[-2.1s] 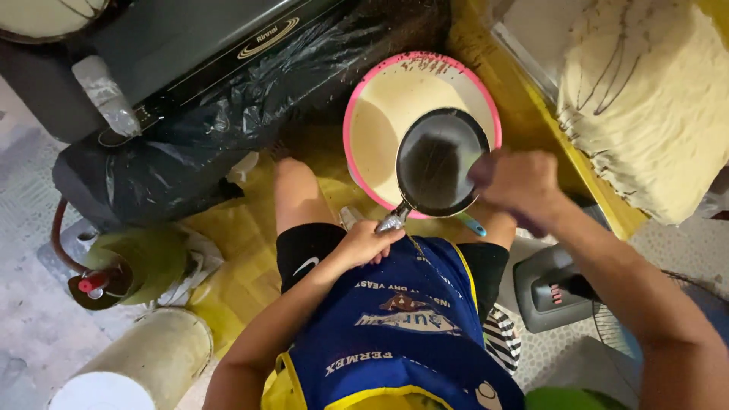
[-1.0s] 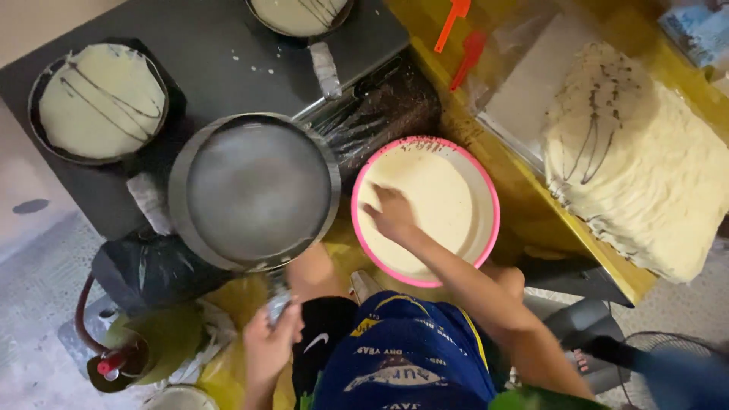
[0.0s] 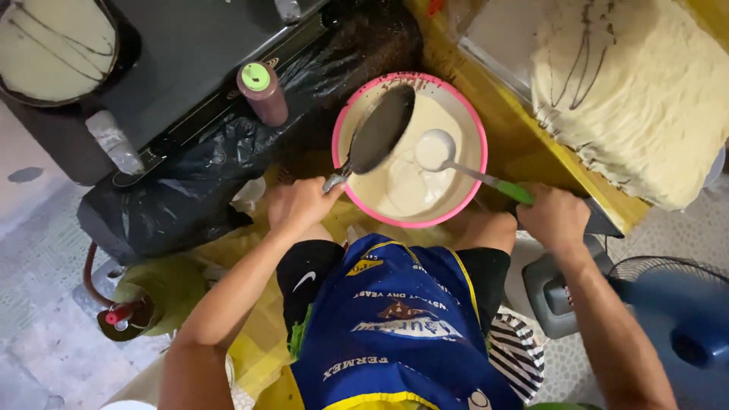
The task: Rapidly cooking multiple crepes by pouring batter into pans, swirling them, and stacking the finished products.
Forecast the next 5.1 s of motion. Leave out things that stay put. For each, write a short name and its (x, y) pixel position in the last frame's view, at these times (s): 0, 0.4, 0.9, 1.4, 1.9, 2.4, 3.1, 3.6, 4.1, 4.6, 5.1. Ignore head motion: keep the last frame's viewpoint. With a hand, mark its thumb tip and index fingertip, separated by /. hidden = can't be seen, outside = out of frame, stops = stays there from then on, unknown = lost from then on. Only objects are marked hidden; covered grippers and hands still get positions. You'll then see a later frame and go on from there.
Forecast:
black frying pan with wrapped handle: (380, 130) (372, 121) (373, 115) (409, 149) (414, 146) (397, 151) (415, 149) (415, 134) (396, 88) (65, 61) (84, 48)
black frying pan with wrapped handle: (57, 46) (57, 46) (57, 46) (57, 46) (57, 46) (57, 46) (57, 46) (57, 46) (47, 47) outside (462, 114)
ladle with green handle: (467, 171) (435, 138) (431, 125) (440, 139) (469, 138) (478, 172) (440, 208) (444, 212) (448, 217) (452, 223) (452, 223)
crepe with chocolate stripes: (55, 43) (55, 43) (55, 43) (55, 43) (55, 43) (55, 43) (55, 43) (55, 43) (43, 46) outside (462, 113)
left hand: (341, 190)/(320, 202) (345, 174)/(342, 195) (359, 196)/(365, 212) (377, 179)/(371, 200) (372, 206)/(362, 219) (361, 208)/(339, 211) (344, 195)/(338, 196) (370, 209)/(361, 204) (343, 188)/(342, 184) (111, 128)/(144, 139) (116, 123)/(135, 131)
right hand: (521, 207)/(528, 195) (499, 193)/(494, 163) (501, 184)/(493, 152) (483, 197)/(486, 172) (494, 202)/(505, 179) (505, 220)/(517, 207) (455, 229)/(456, 221) (361, 193)/(355, 184) (75, 118)/(80, 133) (332, 115)/(297, 97) (494, 222)/(475, 204)

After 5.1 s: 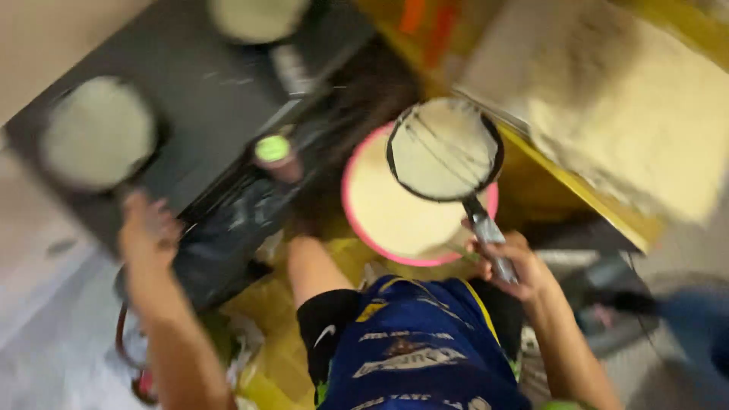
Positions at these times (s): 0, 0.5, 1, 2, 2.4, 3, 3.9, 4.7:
black frying pan with wrapped handle: (99, 134) (70, 152) stops
black frying pan with wrapped handle: (445, 149) (558, 107) (546, 53) (302, 152) (333, 149) (209, 185) (394, 201) (204, 192)
chocolate squeeze bottle with green cap: (278, 159) (278, 159) (278, 159) (278, 159) (278, 159) (336, 168) (421, 180) (331, 142)
crepe with chocolate stripes: (445, 148) (498, 125) (549, 103) stops
left hand: (131, 199)/(148, 202) (67, 219)/(66, 244) (320, 224)/(296, 207) (345, 276)/(342, 263) (364, 267)/(361, 258) (288, 299)/(283, 304) (394, 288)/(389, 302) (269, 306)/(272, 303)
right hand: (491, 249)/(471, 232) (573, 193)/(590, 164) (569, 153)/(587, 112) (518, 150)/(522, 133) (517, 154)/(520, 138) (326, 147)/(323, 109) (435, 201)/(433, 157) (324, 161)/(330, 140)

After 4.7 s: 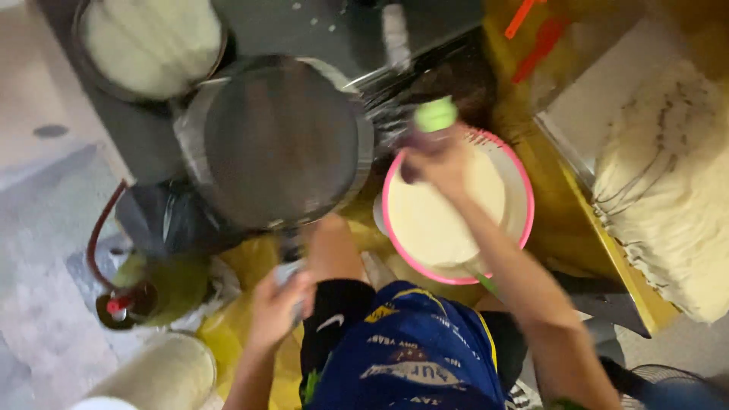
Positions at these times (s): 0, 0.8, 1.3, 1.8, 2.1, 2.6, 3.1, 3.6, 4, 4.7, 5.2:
black frying pan with wrapped handle: (277, 142) (344, 148) (543, 275) outside outside (550, 396) outside outside (510, 228) (520, 300) outside
chocolate squeeze bottle with green cap: (427, 139) (374, 124) (345, 116) stops
red plastic spatula: (540, 48) (529, 42) (665, 292) outside outside outside outside (573, 402) (590, 302) (643, 387) outside
left hand: (305, 281)/(308, 278) (316, 264)/(333, 276) (475, 298)/(454, 296) (493, 402)/(476, 392) (490, 402)/(472, 392) (502, 371)/(484, 365) (504, 399)/(481, 396) (511, 388)/(490, 398) (416, 259)/(403, 286) (419, 287)/(408, 309) (484, 365)/(465, 378)
right hand: (411, 156)/(424, 136) (501, 78)/(506, 76) (611, 320)/(622, 304) outside outside outside outside outside (555, 326)/(562, 316) (596, 390)/(610, 384) outside

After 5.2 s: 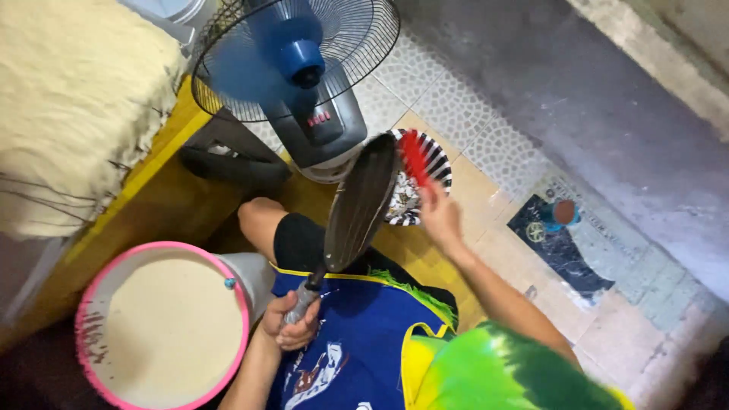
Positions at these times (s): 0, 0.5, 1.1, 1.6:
black frying pan with wrapped handle: (362, 203) (130, 324) outside outside
red plastic spatula: (416, 162) (225, 221) outside outside
left hand: (292, 300)/(305, 326) outside outside outside
right hand: (422, 197)/(421, 184) (264, 221)/(254, 211) outside (260, 265)/(241, 248)

